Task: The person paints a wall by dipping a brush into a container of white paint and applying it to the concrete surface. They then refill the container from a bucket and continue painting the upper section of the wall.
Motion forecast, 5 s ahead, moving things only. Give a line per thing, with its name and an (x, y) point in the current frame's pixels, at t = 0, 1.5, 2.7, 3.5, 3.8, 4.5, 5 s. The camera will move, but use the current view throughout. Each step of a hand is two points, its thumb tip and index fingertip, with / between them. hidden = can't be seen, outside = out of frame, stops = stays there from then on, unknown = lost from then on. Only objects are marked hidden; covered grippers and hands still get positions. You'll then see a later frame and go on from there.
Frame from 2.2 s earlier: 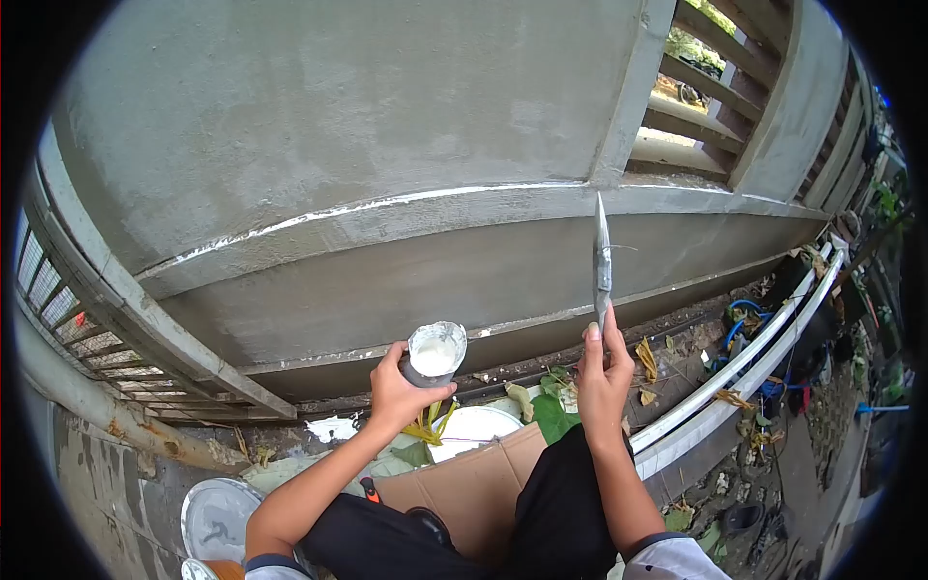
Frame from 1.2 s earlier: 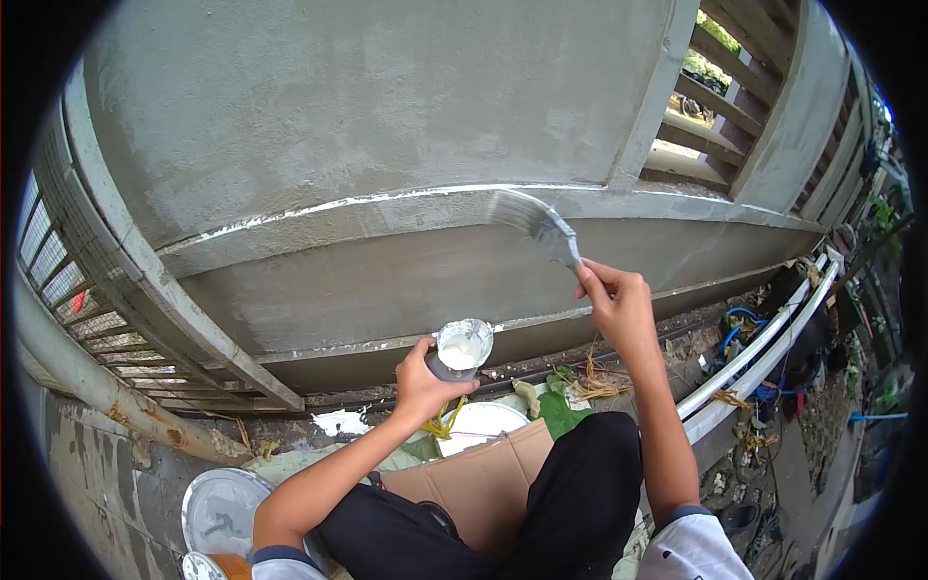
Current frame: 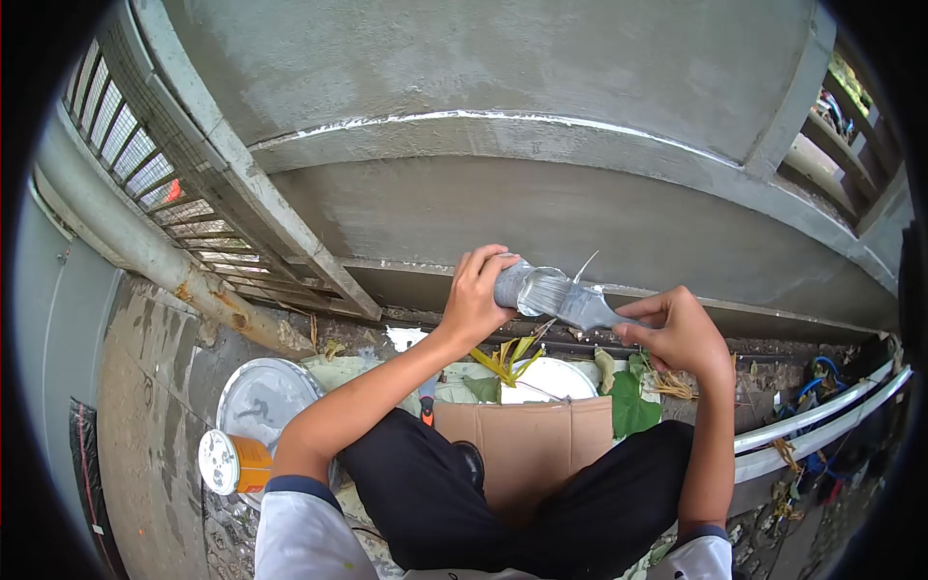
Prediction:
gray paintbrush: (587, 309) (580, 248) (437, 157) (526, 170) (458, 200) (432, 197) (431, 193)
small gray plastic paint cup: (523, 287) (512, 259) (360, 207) (368, 233) (376, 233) (357, 230) (395, 241)
left hand: (513, 307)/(515, 259) (527, 284)/(492, 248) (391, 214)/(351, 220) (398, 241)/(362, 246) (406, 242)/(367, 245) (390, 239)/(344, 242) (422, 255)/(381, 250)
right hand: (625, 332)/(627, 318) (670, 236)/(663, 227) (490, 187)/(528, 184) (566, 244)/(602, 255) (526, 278)/(563, 286) (498, 237)/(537, 236) (507, 255)/(544, 254)

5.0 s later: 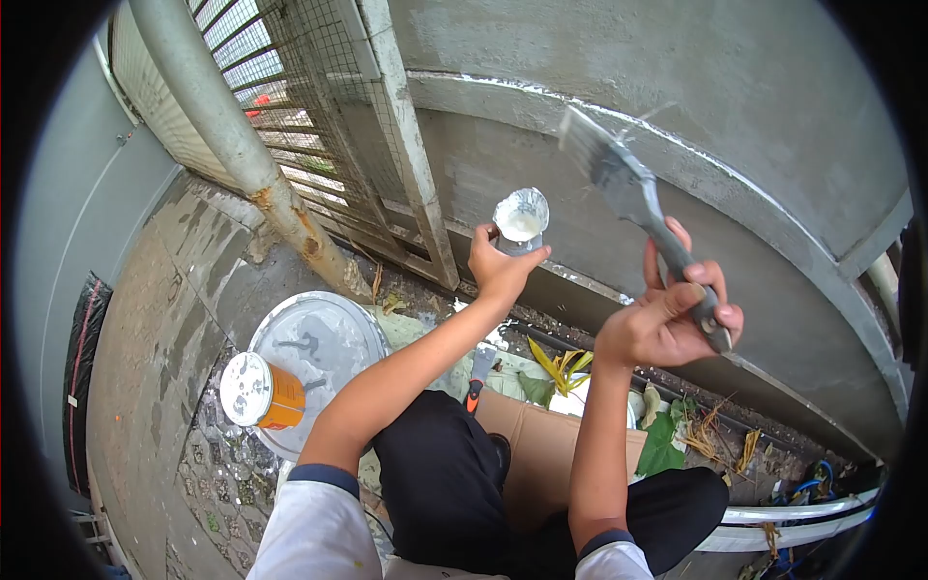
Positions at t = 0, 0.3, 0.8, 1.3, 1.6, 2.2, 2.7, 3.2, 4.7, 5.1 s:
gray paintbrush: (637, 199) (529, 121) (599, 146) (755, 158) (794, 186) (704, 143) (831, 239) (868, 307) (883, 275) (887, 278)
small gray plastic paint cup: (519, 223) (518, 241) (548, 246) (552, 246) (561, 249) (564, 253) (567, 254) (575, 261) (588, 257) (592, 264)
left hand: (544, 247)/(500, 228) (549, 267)/(514, 248) (567, 271)/(528, 247) (570, 274)/(531, 249) (579, 278)/(539, 248) (582, 282)/(542, 252) (587, 287)/(549, 251) (592, 292)/(559, 260) (607, 288)/(567, 257) (612, 296)/(574, 263)
right hand: (693, 283)/(716, 293) (546, 167)/(580, 174) (643, 237)/(676, 251) (781, 235)/(801, 262) (858, 283)/(857, 298) (759, 158)/(783, 207) (880, 295)/(871, 346) (899, 346)/(893, 388) unknown

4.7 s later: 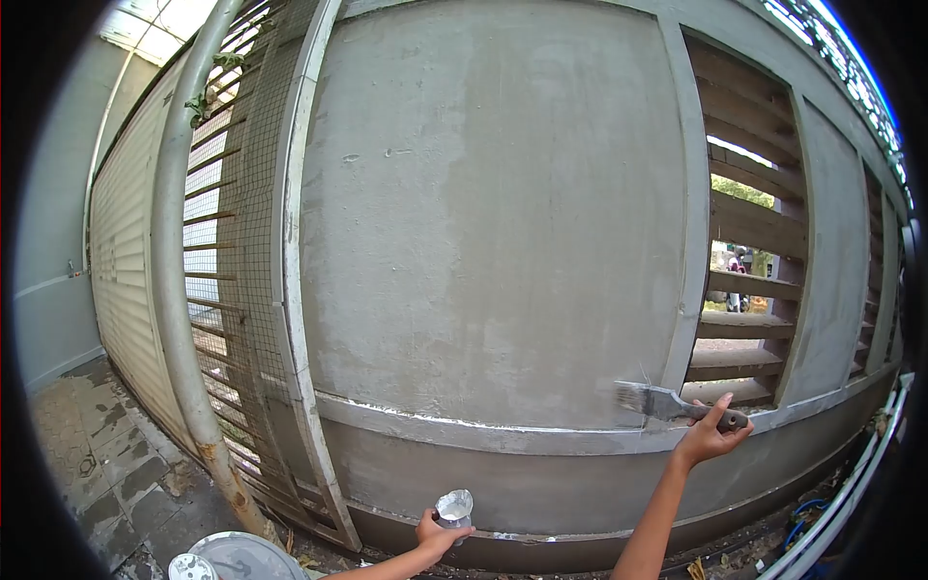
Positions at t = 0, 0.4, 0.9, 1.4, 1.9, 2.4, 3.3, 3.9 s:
gray paintbrush: (670, 406) (672, 405) (642, 427) (531, 530) (514, 524) (532, 522) (549, 516) (547, 515)
small gray plastic paint cup: (454, 510) (457, 514) (459, 518) (476, 503) (481, 504) (505, 504) (522, 495) (520, 495)
left hand: (473, 527)/(440, 514) (478, 531)/(445, 516) (475, 536)/(449, 515) (491, 524)/(474, 496) (498, 524)/(473, 505) (446, 487)/(463, 488) (459, 501)/(459, 510) (444, 491)/(446, 505)
right hand: (730, 394)/(730, 414) (731, 393)/(732, 414) (695, 376)/(703, 385) (497, 537)/(506, 521) (480, 539)/(499, 509) (496, 534)/(518, 506) (509, 524)/(533, 499) (507, 525)/(529, 499)

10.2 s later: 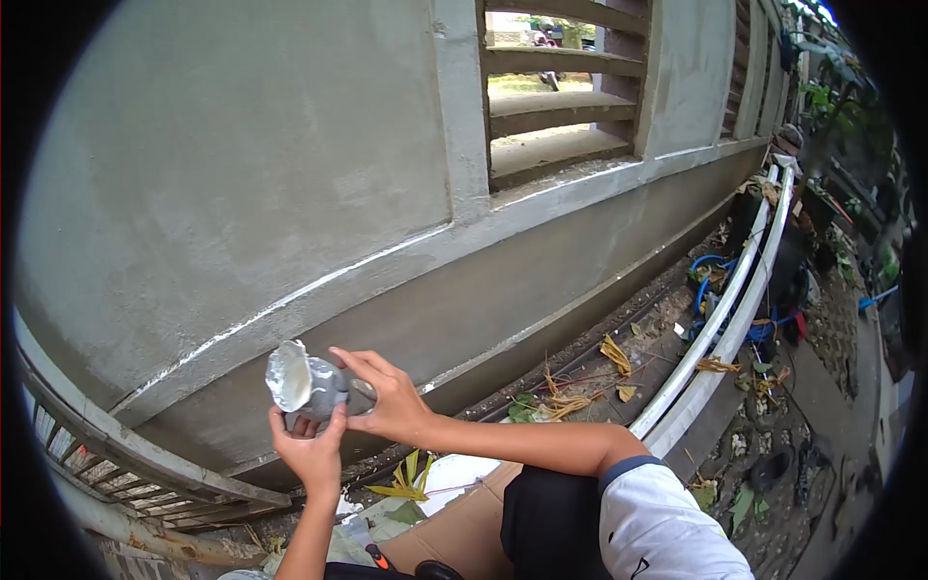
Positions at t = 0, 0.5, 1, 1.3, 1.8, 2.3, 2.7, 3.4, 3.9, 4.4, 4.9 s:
gray paintbrush: (362, 394) (445, 324) (680, 194) (721, 174) (724, 106) (719, 72) (696, 71) (766, 96) (768, 22) hidden hidden
small gray plastic paint cup: (306, 383) (278, 413) (209, 393) (170, 128) hidden hidden hidden hidden hidden hidden hidden
left hand: (340, 408)/(293, 391) (297, 438)/(251, 420) (229, 442)/(191, 382) (98, 152)/(164, 133) unknown
right hand: (340, 420)/(335, 351) (431, 294)/(423, 282) (691, 188)/(687, 190) (764, 183)/(761, 190) (757, 118)/(762, 123) (757, 88)/(763, 94) (716, 79)/(721, 77) (792, 99)/(792, 104) unknown

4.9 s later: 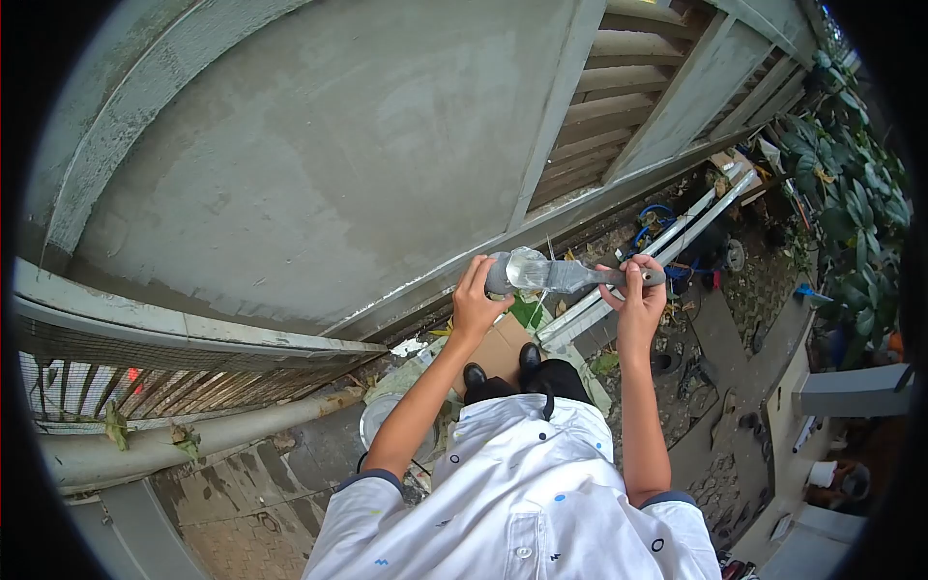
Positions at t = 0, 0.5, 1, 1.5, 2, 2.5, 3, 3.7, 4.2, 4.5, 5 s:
gray paintbrush: (579, 275) (582, 255) (590, 262) (601, 280) (600, 256) (588, 243) (574, 229) (558, 238) (540, 242) stops
small gray plastic paint cup: (518, 271) (523, 263) (532, 267) (555, 291) (551, 261) (542, 247) (519, 244) (488, 293) stops
left hand: (507, 294)/(492, 261) (519, 284)/(505, 253) (536, 280)/(520, 257) (565, 300)/(545, 284) (558, 273)/(539, 255) (548, 259)/(529, 243) (533, 252)/(512, 247) (504, 299)/(481, 298) (509, 298)/(486, 297) stops
right hand: (633, 264)/(632, 257) (616, 240)/(619, 225) (628, 267)/(625, 265) (641, 277)/(636, 279) (636, 250)/(632, 250) (608, 257)/(605, 248) (591, 245)/(591, 238) (573, 253)/(573, 248) (554, 253)/(544, 260) (564, 259)/(553, 268) (559, 259)/(548, 269)

